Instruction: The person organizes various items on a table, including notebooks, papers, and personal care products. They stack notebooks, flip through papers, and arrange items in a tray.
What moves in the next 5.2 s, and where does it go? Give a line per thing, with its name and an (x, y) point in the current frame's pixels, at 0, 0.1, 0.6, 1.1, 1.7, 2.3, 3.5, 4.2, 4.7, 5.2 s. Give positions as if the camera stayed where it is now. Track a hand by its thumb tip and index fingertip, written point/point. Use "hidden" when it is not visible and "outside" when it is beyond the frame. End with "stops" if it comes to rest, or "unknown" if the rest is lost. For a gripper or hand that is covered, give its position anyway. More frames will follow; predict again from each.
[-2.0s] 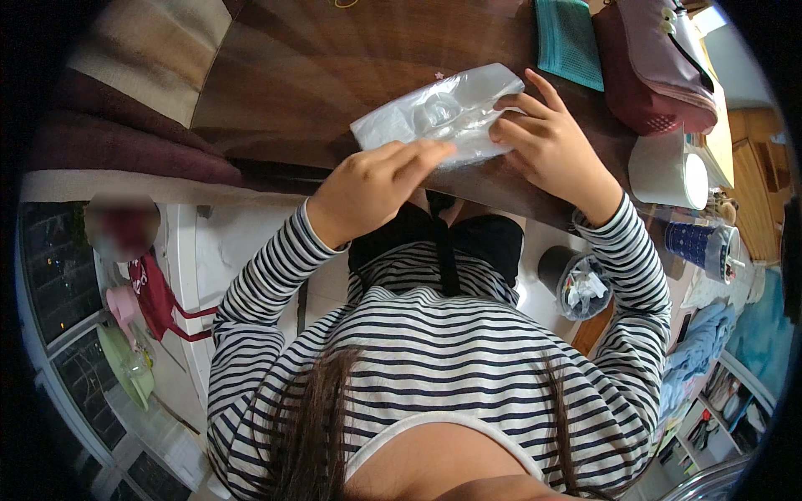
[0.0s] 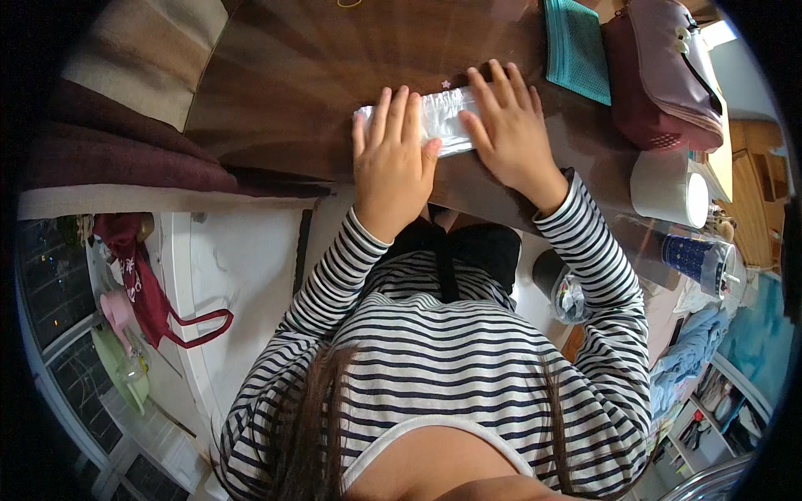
folded stack of clear plastic bags: (441, 121) (444, 120) (430, 129) (440, 144) (440, 144) (448, 105) (522, 94) (513, 84) (506, 78) (490, 86)
yellow rubber band: (348, 3) (348, 3) (348, 3) (366, 1) (561, 161) (525, 120) (588, 86) (497, 38) (492, 59) (489, 74)
left hand: (436, 138)/(415, 94) (429, 135)/(410, 93) (351, 48)/(344, 41) outside (391, 156)/(404, 136) (472, 129)/(457, 80) (565, 95)/(564, 65) (455, 25)/(472, 38) (447, 52)/(463, 60) (466, 106)/(477, 117)
right hand: (465, 116)/(476, 74) (481, 107)/(490, 70) (495, 87)/(507, 49) (517, 52)/(509, 40) (587, 180)/(587, 167) (496, 128)/(501, 95) (525, 68)/(581, 23) (564, 67)/(581, 40) (552, 80)/(553, 54) (537, 83)/(530, 72)

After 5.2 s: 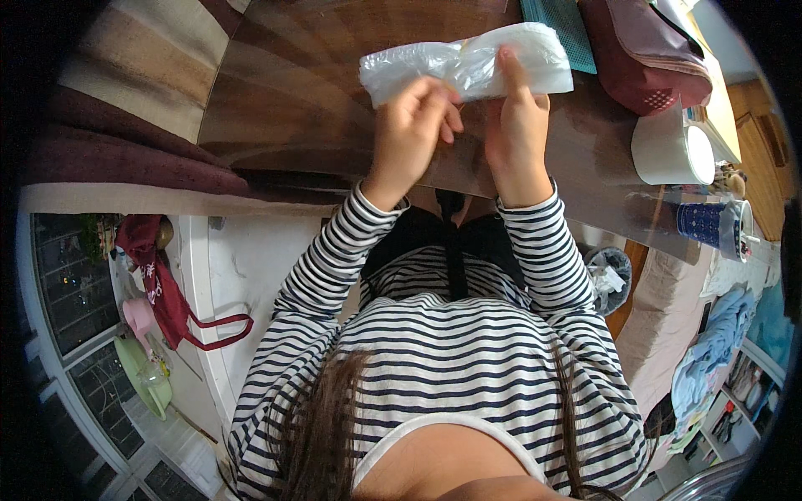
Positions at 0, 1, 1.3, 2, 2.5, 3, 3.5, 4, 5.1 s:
folded stack of clear plastic bags: (466, 68) (462, 74) (479, 109) outside (591, 31) stops
yellow rubber band: (461, 55) (439, 68) (464, 106) hidden hidden hidden hidden hidden hidden
left hand: (443, 88)/(457, 98) (457, 83)/(439, 76) (470, 129)/(462, 124) (547, 11)/(537, 26) outside outside outside outside outside
right hand: (508, 56)/(503, 49) (472, 79)/(461, 75) (501, 72)/(479, 53) (596, 79)/(579, 72) outside outside outside outside unknown

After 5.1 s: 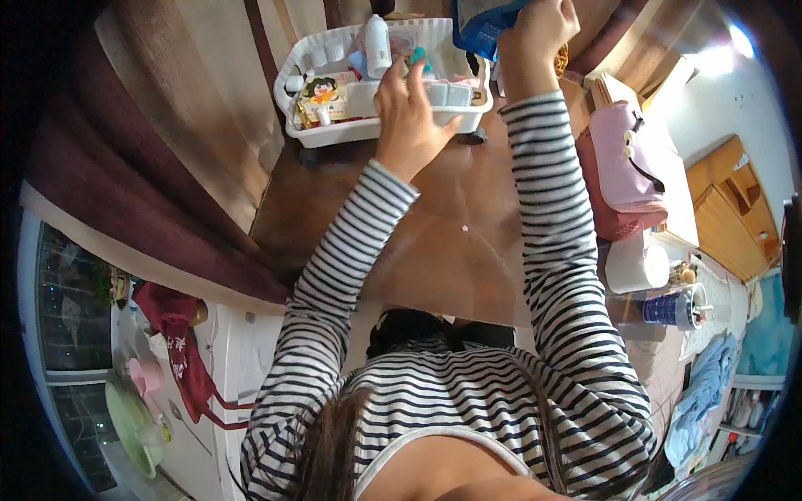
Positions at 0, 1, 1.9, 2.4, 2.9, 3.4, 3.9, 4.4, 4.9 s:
blue and pink pouch: (484, 23) (492, 232) (519, 137) stops
yellow patterned paper packet: hidden hidden hidden hidden hidden outside (513, 217) (511, 244) (569, 194)
left hand: (454, 115)/(423, 63) (448, 222)/(450, 222) outside (392, 58)/(387, 60) (388, 64)/(400, 58) outside (555, 169)/(528, 173) (488, 194)/(494, 204) (481, 199)/(496, 216)
right hand: outside (530, 248)/(524, 235) (415, 41)/(446, 23) (389, 87)/(391, 66) (412, 61)/(410, 46) (442, 76)/(439, 69) (501, 217)/(492, 206) (520, 272)/(530, 259) (568, 216)/(571, 205)

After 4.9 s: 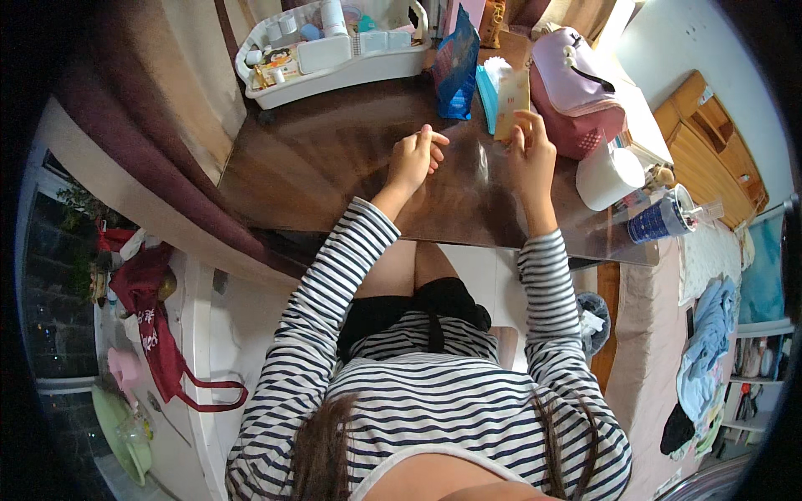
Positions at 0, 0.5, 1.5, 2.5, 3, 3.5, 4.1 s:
yellow patterned paper packet: (513, 103) (484, 102) stops
small spiral notebook with mirror: (353, 46) (353, 46) (394, 152) (412, 154) (509, 158) (521, 163) (521, 163)
pink printed cleaning cloth: (388, 37) (388, 37) (388, 37) (388, 37) (388, 37) (395, 37) (410, 106)
left hand: (426, 125)/(445, 144) (413, 121)/(417, 115) (376, 172)/(363, 137) (402, 163)/(407, 157) (433, 185)/(438, 174) (386, 57)/(386, 47) (394, 91)/(414, 102)
right hand: (516, 128)/(518, 116) (467, 147)/(468, 138) (427, 142)/(426, 132) (414, 185)/(414, 142) (521, 181)/(501, 158) (445, 160)/(424, 136) (442, 93)/(415, 98)

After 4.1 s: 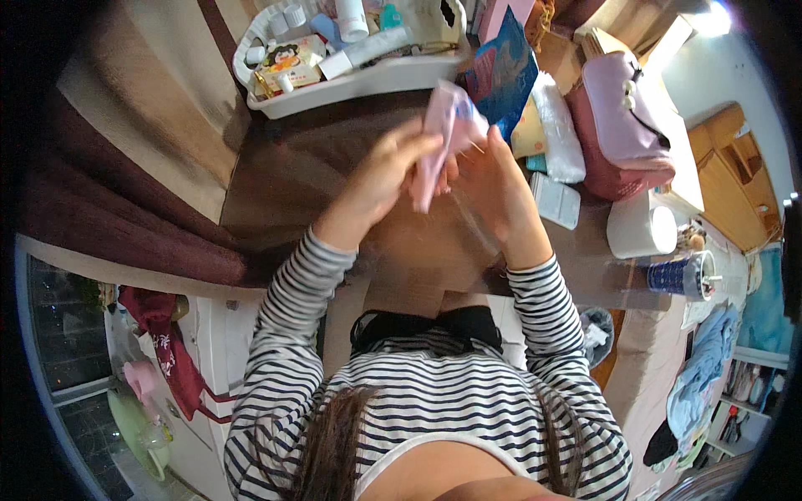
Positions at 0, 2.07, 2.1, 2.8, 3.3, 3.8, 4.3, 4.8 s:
pink printed cleaning cloth: (445, 135) (418, 219) (418, 219) (419, 212) (419, 220) (422, 223) (427, 226) (433, 229)
left hand: (431, 127)/(452, 139) (410, 238)/(397, 244) (409, 238)/(396, 243) (436, 293)/(425, 234) (415, 274)/(422, 244) (421, 262)/(420, 236) (420, 245)/(419, 235) (423, 212)/(409, 217)
right hand: (487, 133)/(452, 130) (432, 232)/(441, 218) (433, 231)/(442, 218) (415, 295)/(429, 232) (438, 272)/(437, 232) (440, 258)/(441, 240) (445, 250)/(448, 238) (447, 222)/(457, 209)

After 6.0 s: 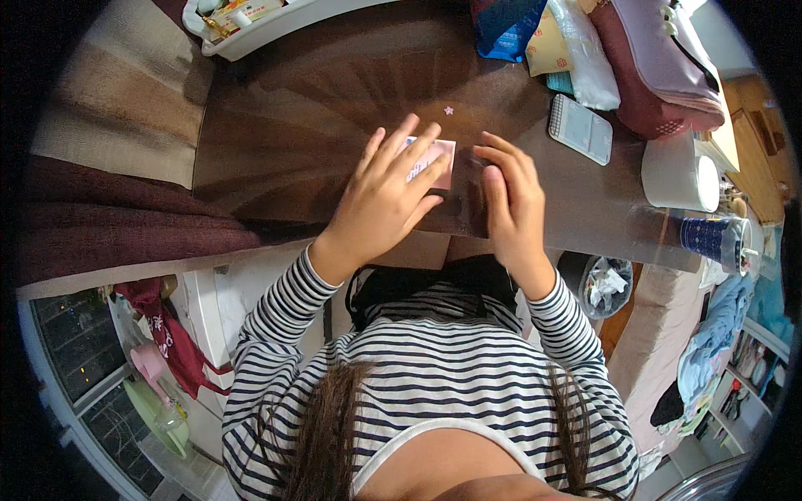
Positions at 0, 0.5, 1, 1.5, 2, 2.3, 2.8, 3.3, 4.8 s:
pink printed cleaning cloth: (429, 163) (465, 162) (588, 128) (597, 135) stops
frosted bottle with white cap: hidden outside outside outside outside (464, 78) (545, 58) stops
white spray bottle: hidden hidden outside outside outside outside outside outside (366, 37)
left hand: (433, 196)/(441, 158) (464, 200)/(467, 182) (512, 187)/(518, 153) outside outside (442, 94)/(459, 14) (420, 109)/(413, 70) outside outside
right hand: (484, 175)/(483, 151) (489, 168)/(473, 157) (601, 140)/(599, 124) (478, 113)/(469, 77) (437, 73)/(440, 16) (472, 95)/(490, 51) (509, 91)/(540, 58) (394, 144)/(391, 125) (379, 78)/(406, 55)

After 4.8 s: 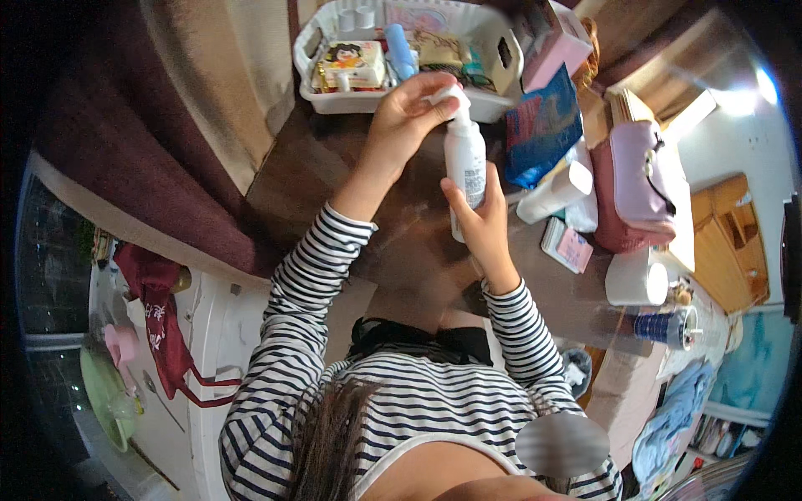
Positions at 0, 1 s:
white spray bottle: (464, 163) (555, 225)
left hand: (448, 95)/(450, 75) (479, 186)/(484, 162)
right hand: (446, 184)/(465, 171) (517, 227)/(553, 222)

